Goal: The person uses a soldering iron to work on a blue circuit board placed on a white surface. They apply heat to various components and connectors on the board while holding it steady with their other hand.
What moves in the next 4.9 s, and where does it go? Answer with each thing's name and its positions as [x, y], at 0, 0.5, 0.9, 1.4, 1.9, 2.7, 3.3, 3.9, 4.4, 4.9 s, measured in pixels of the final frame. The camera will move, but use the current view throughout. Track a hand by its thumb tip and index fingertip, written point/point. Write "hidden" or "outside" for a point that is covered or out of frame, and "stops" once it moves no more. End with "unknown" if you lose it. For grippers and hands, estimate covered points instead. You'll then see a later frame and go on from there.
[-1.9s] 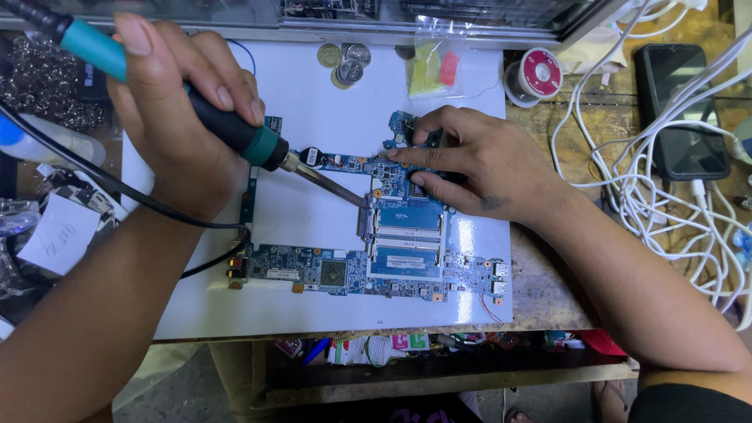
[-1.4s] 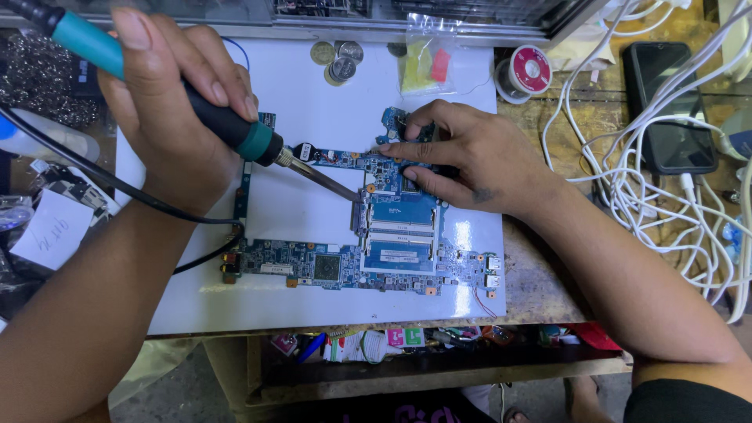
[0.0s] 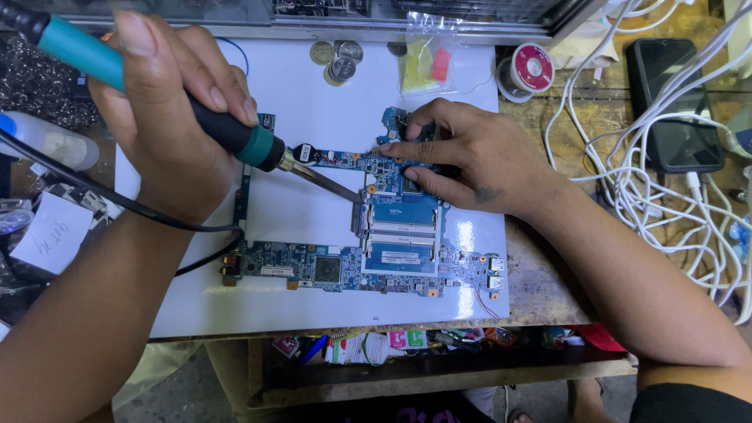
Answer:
teal and black soldering iron: [235, 135] [235, 134] [237, 135] [240, 139] [243, 135] [232, 115] [241, 136] [242, 129] [237, 115] [243, 132]
left hand: [132, 41]/[199, 114] [134, 45]/[197, 111] [138, 46]/[202, 106] [146, 46]/[202, 118] [159, 39]/[205, 116] [145, 31]/[200, 100] [144, 44]/[203, 121] [166, 33]/[206, 112] [161, 35]/[204, 97] [159, 36]/[209, 118]

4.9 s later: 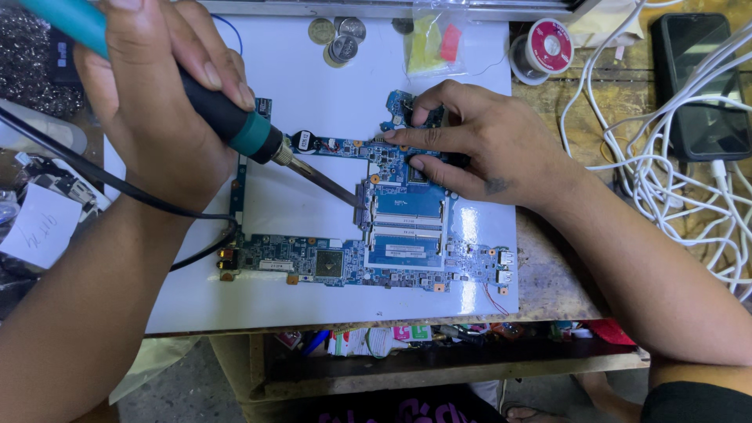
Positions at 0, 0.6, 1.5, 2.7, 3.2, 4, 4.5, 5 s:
teal and black soldering iron: [231, 122] [240, 139] [237, 138] [240, 168] [243, 164] [243, 163] [244, 170] [238, 160]
left hand: [130, 15]/[194, 107] [144, 19]/[205, 114] [130, 26]/[197, 113] [116, 94]/[199, 139] [125, 88]/[203, 136] [125, 84]/[201, 133] [126, 99]/[202, 140] [111, 67]/[191, 126]

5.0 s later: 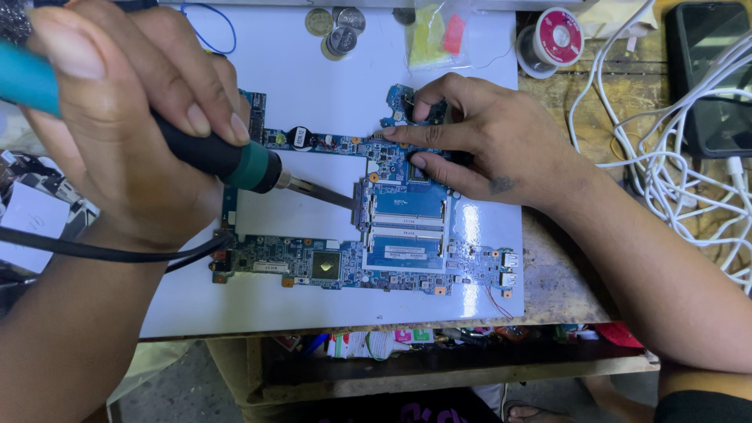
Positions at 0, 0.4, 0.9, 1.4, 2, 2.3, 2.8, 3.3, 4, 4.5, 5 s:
teal and black soldering iron: [224, 159] [222, 145] [222, 135] [220, 136] [223, 132] [226, 135] [142, 130] [144, 196] [184, 300] [186, 314] [194, 314]
left hand: [71, 57]/[175, 121] [62, 37]/[167, 101] [75, 31]/[170, 92] [80, 34]/[170, 84] [90, 36]/[171, 78] [100, 33]/[178, 74] outside/[93, 96] [108, 182]/[75, 183] [189, 307]/[140, 301] [171, 296]/[142, 308] [175, 301]/[148, 310]
right hand: [422, 164]/[389, 138] [422, 162]/[392, 136] [423, 161]/[396, 134] [432, 172]/[447, 131] [454, 191]/[506, 127] [456, 193]/[505, 121] [457, 193]/[506, 125] [456, 190]/[501, 119] [452, 192]/[498, 125] stops

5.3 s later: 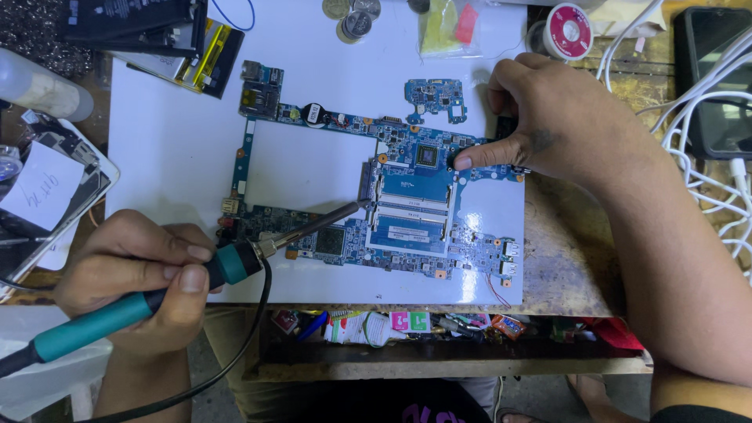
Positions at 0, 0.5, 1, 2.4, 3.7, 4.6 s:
teal and black soldering iron: [210, 274] [206, 263] [206, 241] [205, 166] [198, 133] [212, 144]
left hand: [197, 257]/[166, 265] [194, 243]/[157, 254] [197, 208]/[165, 229] [176, 121]/[153, 143] [172, 85]/[148, 95] [192, 92]/[168, 106]
right hand: [462, 176]/[506, 110] [462, 173]/[507, 107] [461, 173]/[506, 108] [465, 172]/[513, 105] [475, 160]/[520, 104] [468, 133]/[530, 106]

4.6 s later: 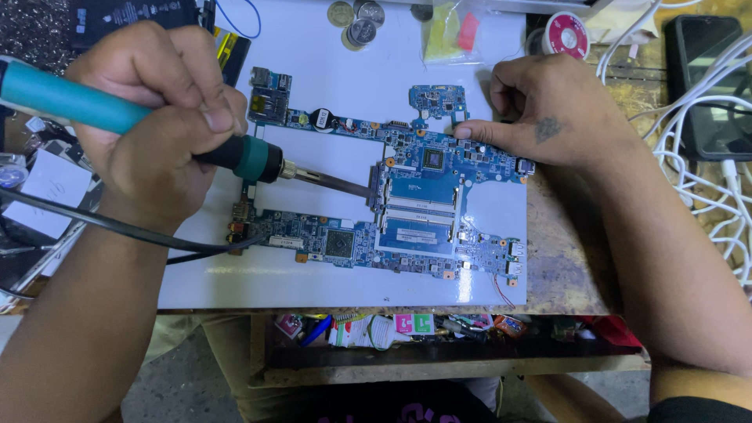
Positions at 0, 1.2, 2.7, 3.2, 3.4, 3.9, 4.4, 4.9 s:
teal and black soldering iron: [226, 152] [201, 129] [53, 83] [60, 64] [66, 62] [119, 95] [280, 116] [278, 159]
large blue laptop motherboard: [398, 196] [396, 194] [396, 194] [461, 169] [465, 171] [433, 181] [435, 190] [420, 199]
left hand: [208, 104]/[187, 116] [170, 78]/[159, 91] [3, 46]/[56, 91] [24, 31]/[64, 67] [23, 20]/[65, 68] [82, 45]/[92, 75] [264, 68]/[245, 69] [265, 120]/[241, 122]
right hand: [462, 142]/[518, 116] [389, 119]/[394, 98] [509, 71]/[482, 78] [555, 214]/[542, 188] [552, 219]/[543, 207] [546, 129]/[533, 117] [517, 138]/[523, 120] [502, 149]/[537, 135]

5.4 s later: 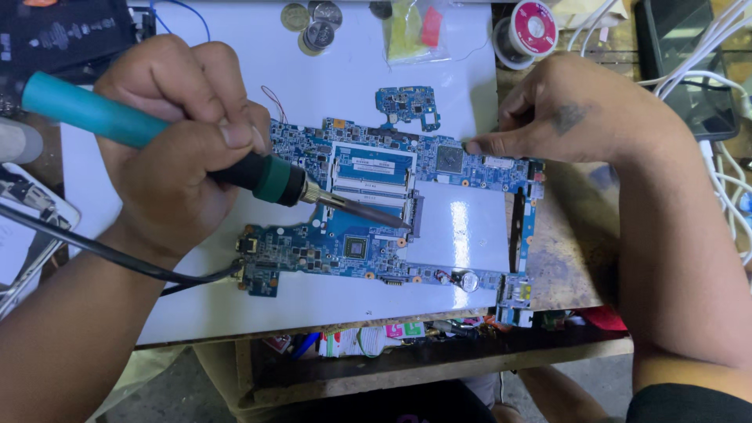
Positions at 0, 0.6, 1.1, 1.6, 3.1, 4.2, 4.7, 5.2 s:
teal and black soldering iron: [249, 170] [210, 144] [193, 161] [204, 176] [215, 187] stops
large blue laptop motherboard: [394, 208] [373, 213] [376, 213] [374, 207] [369, 205] stops
left hand: [229, 128]/[205, 137] [154, 91]/[174, 114] [90, 100]/[154, 156] [120, 123]/[172, 173] [146, 135]/[183, 183] stops
right hand: [476, 150]/[519, 139] [452, 149]/[479, 135] [449, 158]/[462, 122] [436, 177]/[450, 124] [439, 132]/[467, 115] stops

